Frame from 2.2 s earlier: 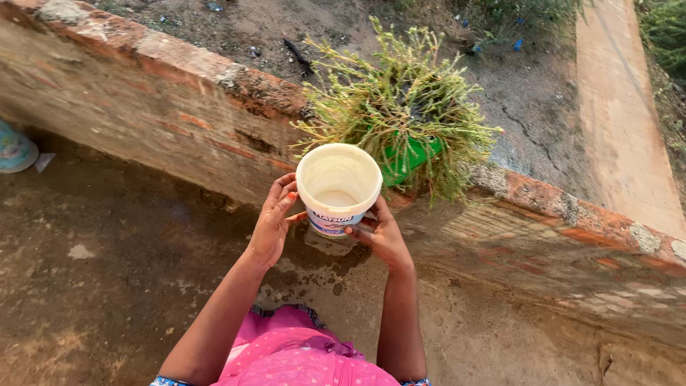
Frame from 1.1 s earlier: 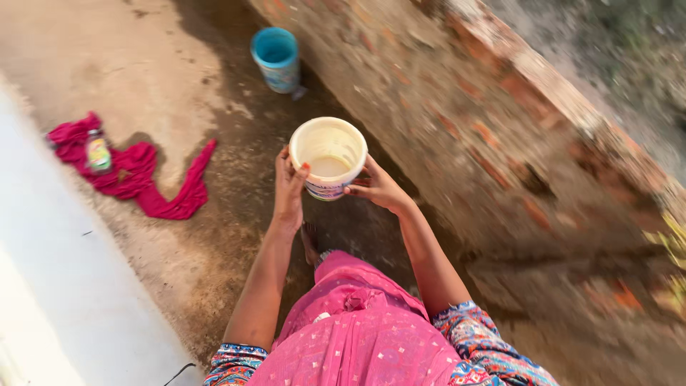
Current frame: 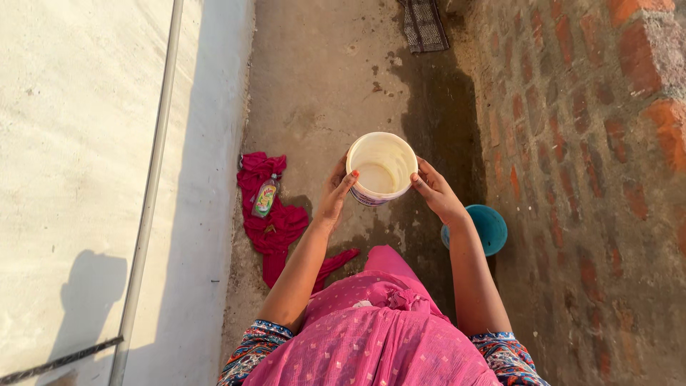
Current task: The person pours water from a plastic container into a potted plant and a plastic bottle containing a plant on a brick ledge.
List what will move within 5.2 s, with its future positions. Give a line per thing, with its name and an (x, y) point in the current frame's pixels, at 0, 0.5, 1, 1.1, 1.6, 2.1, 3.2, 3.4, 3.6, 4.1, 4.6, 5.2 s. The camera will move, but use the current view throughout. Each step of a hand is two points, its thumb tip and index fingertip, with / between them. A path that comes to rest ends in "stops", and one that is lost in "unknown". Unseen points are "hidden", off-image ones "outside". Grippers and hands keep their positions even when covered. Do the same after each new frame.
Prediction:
white plastic curd tub: (382, 168) (386, 9) outside outside outside outside outside outside outside outside outside outside
left hand: (356, 173)/(353, 152) (368, 6)/(363, 4) outside outside outside outside outside outside outside outside outside outside
right hand: (412, 175)/(409, 158) (416, 3)/(406, 4) outside outside outside outside outside outside outside outside outside outside

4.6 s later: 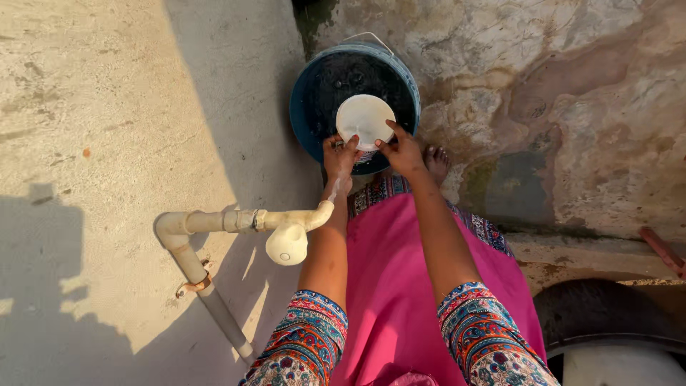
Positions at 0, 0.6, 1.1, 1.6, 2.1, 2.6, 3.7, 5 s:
white plastic curd tub: (366, 125) (363, 128) (362, 151) (447, 252) outside outside outside outside
left hand: (355, 134)/(342, 134) (355, 144)/(344, 140) (346, 166)/(337, 159) (420, 256)/(419, 240) outside outside outside outside
right hand: (375, 142)/(386, 120) (373, 148)/(385, 134) (383, 170)/(396, 148) (457, 273)/(487, 250) outside outside outside outside

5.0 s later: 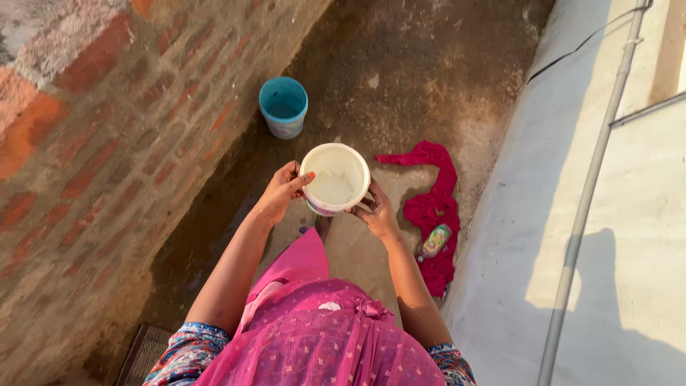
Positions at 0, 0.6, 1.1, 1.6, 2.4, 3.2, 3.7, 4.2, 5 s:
white plastic curd tub: (334, 179) (418, 7) outside outside outside outside outside outside outside
left hand: (313, 173)/(303, 179) outside outside outside outside outside outside outside outside
right hand: (348, 213)/(360, 176) (424, 46)/(430, 21) outside outside outside outside outside outside outside

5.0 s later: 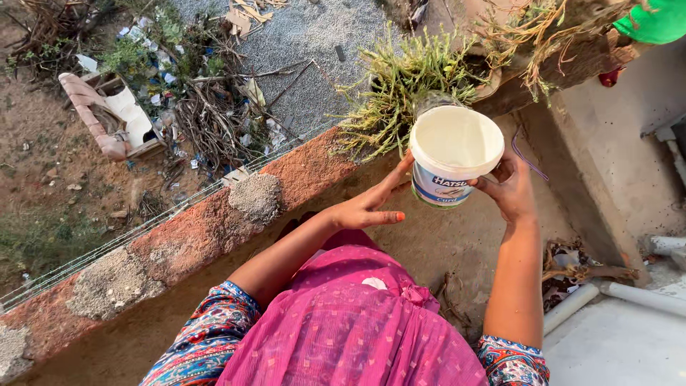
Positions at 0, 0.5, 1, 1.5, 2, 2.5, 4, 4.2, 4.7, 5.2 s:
white plastic curd tub: (453, 154) (458, 149) (483, 140) (488, 140) (509, 131) (518, 125) outside outside outside outside
left hand: (403, 220)/(409, 155) (415, 223)/(421, 153) (442, 221)/(441, 153) (459, 218)/(447, 151) (481, 201)/(466, 134) (505, 164)/(476, 116) (665, 103)/(672, 25) outside outside outside
right hand: (470, 184)/(479, 148) (478, 170)/(483, 137) (503, 161)/(501, 115) (506, 148)/(500, 114) (525, 145)/(525, 106) (532, 126)/(535, 104) outside outside outside outside

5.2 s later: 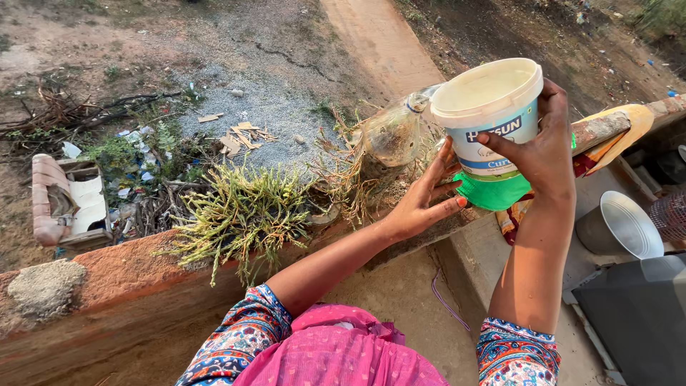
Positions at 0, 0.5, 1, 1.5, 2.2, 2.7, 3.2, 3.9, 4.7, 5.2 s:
white plastic curd tub: (489, 118) (495, 115) (500, 114) (503, 110) (503, 104) (501, 105) (504, 101) (503, 96) (506, 91) (506, 89)
left hand: (463, 201)/(448, 138) (472, 202)/(455, 135) (475, 203)/(457, 137) (477, 202)/(459, 135) (477, 199)/(460, 132) (473, 197)/(458, 133) (474, 196)/(459, 131) stops
right hand: (477, 138)/(530, 84) (486, 133)/(534, 79) (491, 135)/(537, 77) (492, 130)/(541, 65) (492, 124)/(541, 62) (489, 126)/(538, 60) (491, 126)/(542, 60) (490, 125)/(532, 49) (491, 121)/(533, 46) (490, 122)/(534, 38)

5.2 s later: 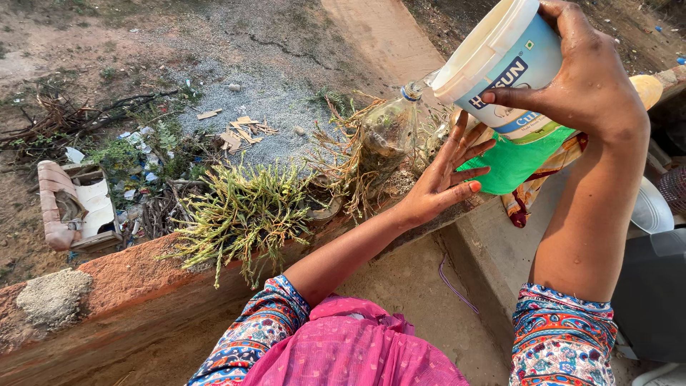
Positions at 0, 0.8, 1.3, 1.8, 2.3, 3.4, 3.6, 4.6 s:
white plastic curd tub: (505, 69) (497, 70) (472, 213) (256, 329) outside hidden hidden hidden
left hand: (479, 185)/(461, 111) (466, 177)/(464, 114) (422, 258)/(422, 208) (206, 350)/(216, 309) outside unknown
right hand: (489, 104)/(533, 12) (473, 100)/(524, 12) (446, 234)/(524, 208) (313, 352)/(300, 319) outside unknown

